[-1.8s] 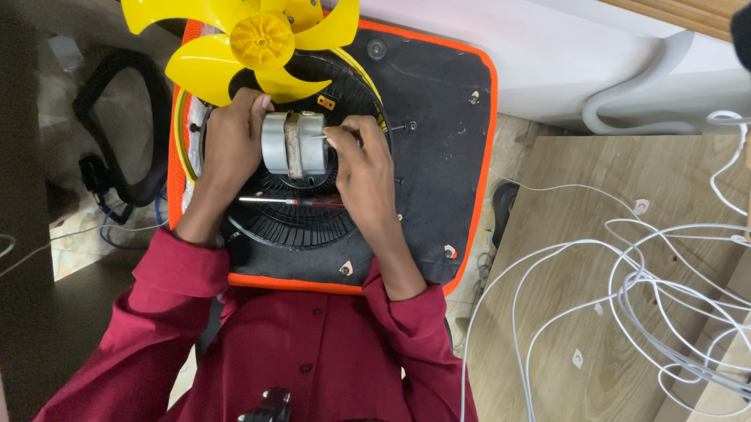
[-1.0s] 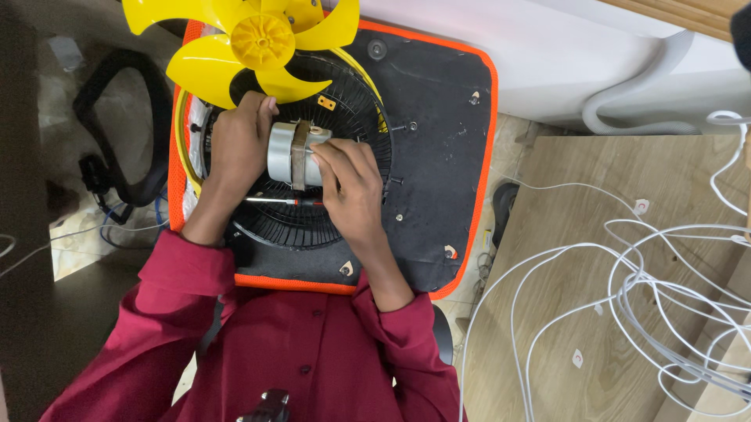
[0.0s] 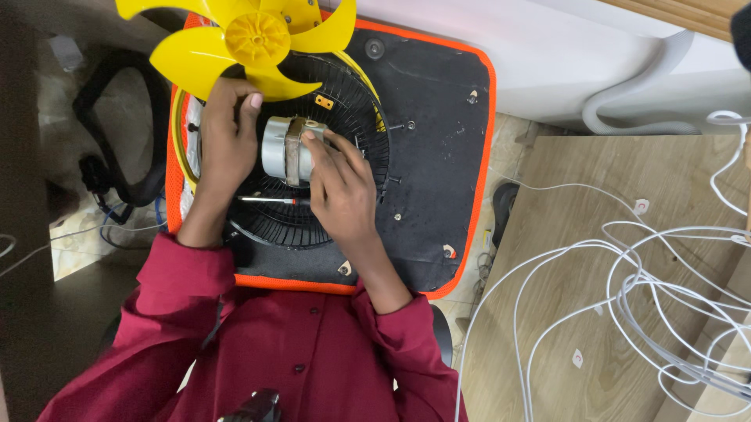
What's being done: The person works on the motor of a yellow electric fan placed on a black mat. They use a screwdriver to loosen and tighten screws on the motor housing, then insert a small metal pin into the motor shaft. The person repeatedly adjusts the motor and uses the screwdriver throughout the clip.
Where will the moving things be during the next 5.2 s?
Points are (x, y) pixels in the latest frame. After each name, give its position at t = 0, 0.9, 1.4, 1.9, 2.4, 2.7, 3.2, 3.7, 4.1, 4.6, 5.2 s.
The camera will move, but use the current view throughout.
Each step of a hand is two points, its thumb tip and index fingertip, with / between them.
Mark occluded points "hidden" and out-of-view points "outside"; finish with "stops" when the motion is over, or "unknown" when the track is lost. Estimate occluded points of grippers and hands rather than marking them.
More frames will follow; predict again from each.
left hand: (257, 95)/(252, 98) (273, 143)/(272, 131) (277, 143)/(277, 132) (275, 144)/(276, 126) (275, 143)/(274, 132) (276, 153)/(276, 141) (274, 154)/(282, 137) (278, 158)/(279, 140) (273, 166)/(279, 144) (270, 164)/(285, 144) (282, 173)/(281, 148)
right hand: (319, 161)/(309, 130) (305, 166)/(304, 140) (305, 165)/(303, 139) (304, 165)/(304, 140) (295, 164)/(298, 134) (304, 169)/(291, 137) (302, 165)/(294, 139) (300, 161)/(298, 142) stops

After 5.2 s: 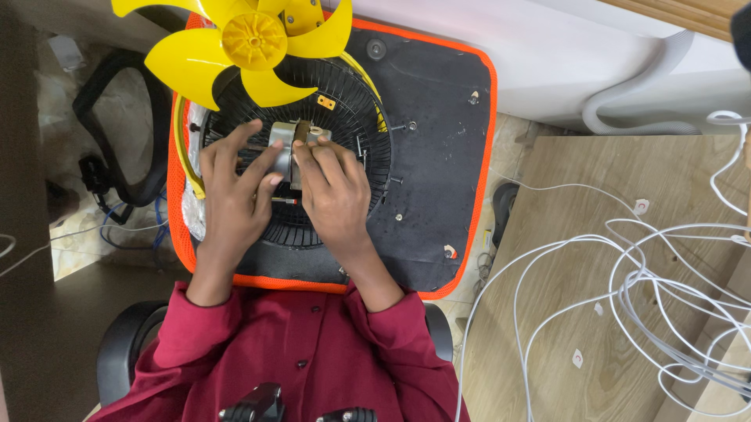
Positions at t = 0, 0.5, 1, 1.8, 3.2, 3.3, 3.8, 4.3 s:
silver fan motor: (296, 152) (296, 154) (295, 156) (297, 157) (311, 161) (310, 154) (277, 141) (282, 145)
red and black screwdriver: (296, 202) (296, 202) (296, 202) (296, 202) (315, 204) (315, 204) (314, 206) (382, 153)
left hand: (281, 173)/(280, 148) (291, 176)/(271, 123) (295, 196)/(271, 136) (296, 203)/(284, 130) (307, 203)/(297, 139) (310, 195)/(296, 128) (285, 181)/(259, 115) (289, 186)/(265, 120)
right hand: (302, 163)/(298, 144) (322, 165)/(318, 138) (347, 152)/(349, 124) (354, 178)/(344, 143) (323, 213)/(320, 195) (323, 214)/(319, 194) (331, 222)/(333, 200) (423, 150)/(447, 126)

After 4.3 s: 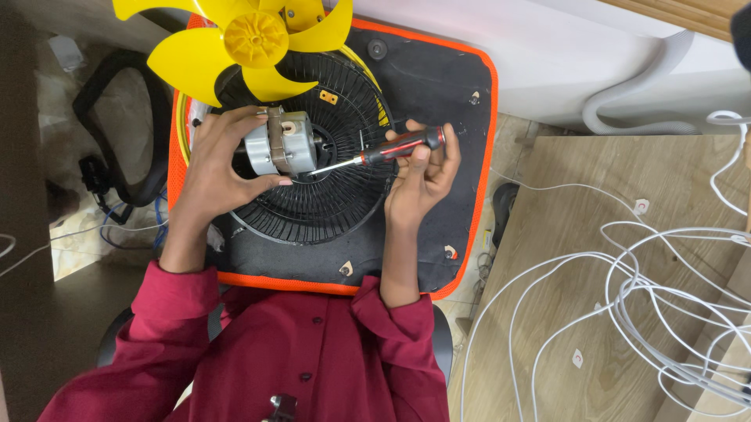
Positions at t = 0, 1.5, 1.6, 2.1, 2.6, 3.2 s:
red and black screwdriver: (381, 152) (391, 148) (391, 148) (400, 156) (396, 159) (386, 153)
left hand: (288, 185)/(264, 118) (282, 182)/(278, 174) (282, 183)/(279, 173) (277, 199)/(280, 178) (278, 178)/(276, 163) (273, 174)/(271, 157)
right hand: (422, 149)/(446, 125) (429, 155)/(467, 133) (430, 158)/(466, 138) (442, 172)/(473, 159) (440, 167)/(470, 154) (430, 160)/(461, 143)

